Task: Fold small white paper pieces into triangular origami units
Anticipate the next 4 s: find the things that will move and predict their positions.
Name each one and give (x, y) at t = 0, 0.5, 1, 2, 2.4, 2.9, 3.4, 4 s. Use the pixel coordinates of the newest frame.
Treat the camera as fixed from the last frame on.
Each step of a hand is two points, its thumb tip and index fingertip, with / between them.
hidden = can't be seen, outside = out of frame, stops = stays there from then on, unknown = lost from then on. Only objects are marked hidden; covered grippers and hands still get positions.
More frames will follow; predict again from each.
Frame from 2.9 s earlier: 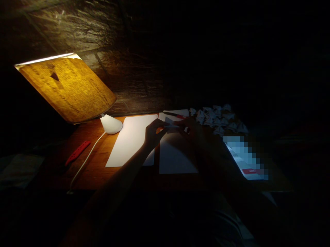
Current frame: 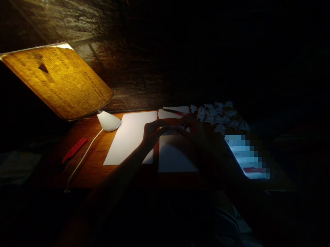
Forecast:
small white origami paper square: (171, 130) (171, 131) (171, 131) (169, 134) (170, 132) (171, 125) (172, 115) (173, 117)
left hand: (171, 126)/(170, 127) (171, 126)/(169, 126) (173, 129)/(171, 130) (168, 126)/(166, 129) (166, 123)/(164, 128) (167, 122)/(167, 124) (166, 123)/(166, 123) (171, 125)/(166, 118)
right hand: (172, 127)/(177, 129) (172, 125)/(177, 130) (172, 128)/(176, 130) (172, 126)/(178, 129) (173, 125)/(180, 129) (175, 121)/(178, 125) (177, 123)/(183, 121) (177, 123)/(178, 121)

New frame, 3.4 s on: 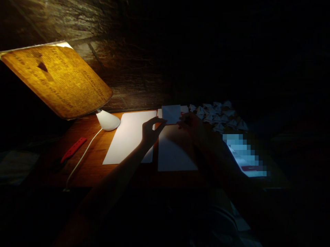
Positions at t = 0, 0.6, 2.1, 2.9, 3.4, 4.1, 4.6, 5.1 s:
small white origami paper square: (171, 115) (173, 116) (174, 122) (169, 132) (170, 138) (169, 133) stops
left hand: (166, 123)/(166, 122) (170, 125)/(165, 117) (165, 124)/(164, 124) (166, 131)/(166, 124) (167, 136)/(170, 130) (170, 138)/(172, 129) (173, 142)/(172, 133) (171, 138)/(170, 131)
right hand: (176, 122)/(182, 120) (177, 122)/(178, 120) (177, 128)/(175, 120) (175, 127)/(175, 125) (180, 133)/(174, 130) (178, 132)/(177, 131) (177, 139)/(174, 138) (176, 135)/(173, 137)

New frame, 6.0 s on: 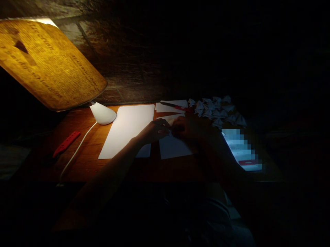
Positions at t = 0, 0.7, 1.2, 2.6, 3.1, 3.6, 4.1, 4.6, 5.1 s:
left hand: (167, 133)/(169, 135) (168, 133)/(170, 133) (167, 133)/(170, 134) (167, 133)/(170, 136) (168, 134)/(169, 137) (160, 127)/(161, 127) (159, 127)/(159, 128) (159, 128)/(160, 126) (159, 126)/(160, 126)
right hand: (175, 133)/(171, 131) (173, 135)/(171, 133) (173, 136)/(171, 134) (171, 137)/(170, 134) (170, 137)/(170, 132) (170, 137)/(166, 130) stops

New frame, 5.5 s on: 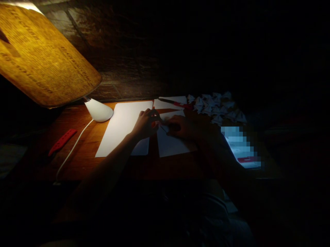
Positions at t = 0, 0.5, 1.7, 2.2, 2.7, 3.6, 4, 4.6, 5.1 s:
small white origami paper square: (164, 126) (163, 126) (167, 127) (167, 128) (168, 128) (171, 126) (172, 125) stops
left hand: (157, 124)/(161, 125) (153, 125)/(158, 127) (161, 130)/(169, 132) (162, 131)/(169, 132) (165, 133)/(167, 133) stops
right hand: (168, 135)/(162, 127) (168, 135)/(163, 128) (168, 135)/(169, 129) (167, 135)/(171, 129) (169, 134)/(170, 130) (173, 124)/(176, 122) (174, 125)/(176, 123) (175, 124)/(175, 123) (177, 123)/(175, 120)

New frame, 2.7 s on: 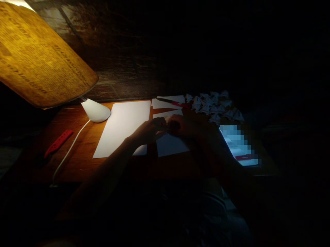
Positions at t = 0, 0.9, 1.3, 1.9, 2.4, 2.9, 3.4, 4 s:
small white origami paper square: (167, 128) (170, 126) (170, 124) stops
right hand: (167, 133)/(168, 129) (172, 124)/(174, 122) (172, 124)/(174, 122) (173, 123)/(173, 122) (175, 123)/(173, 120) (173, 125)/(174, 118) (175, 125)/(174, 117) (176, 124)/(171, 113)

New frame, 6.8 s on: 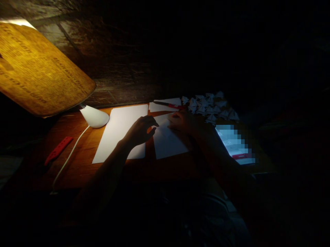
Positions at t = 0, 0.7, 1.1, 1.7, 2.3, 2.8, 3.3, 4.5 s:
left hand: (153, 128)/(158, 128) (164, 132)/(166, 132) (164, 132)/(167, 131) (164, 132)/(166, 132) (165, 133)/(165, 131) (164, 133)/(164, 129) (164, 133)/(159, 129) (163, 134)/(163, 125)
right hand: (168, 127)/(171, 118) (169, 127)/(166, 127) (164, 129)/(165, 128) (168, 126)/(170, 127) (177, 127)/(174, 127) (180, 127)/(179, 126) (180, 126)/(179, 126) (176, 121)/(172, 121)

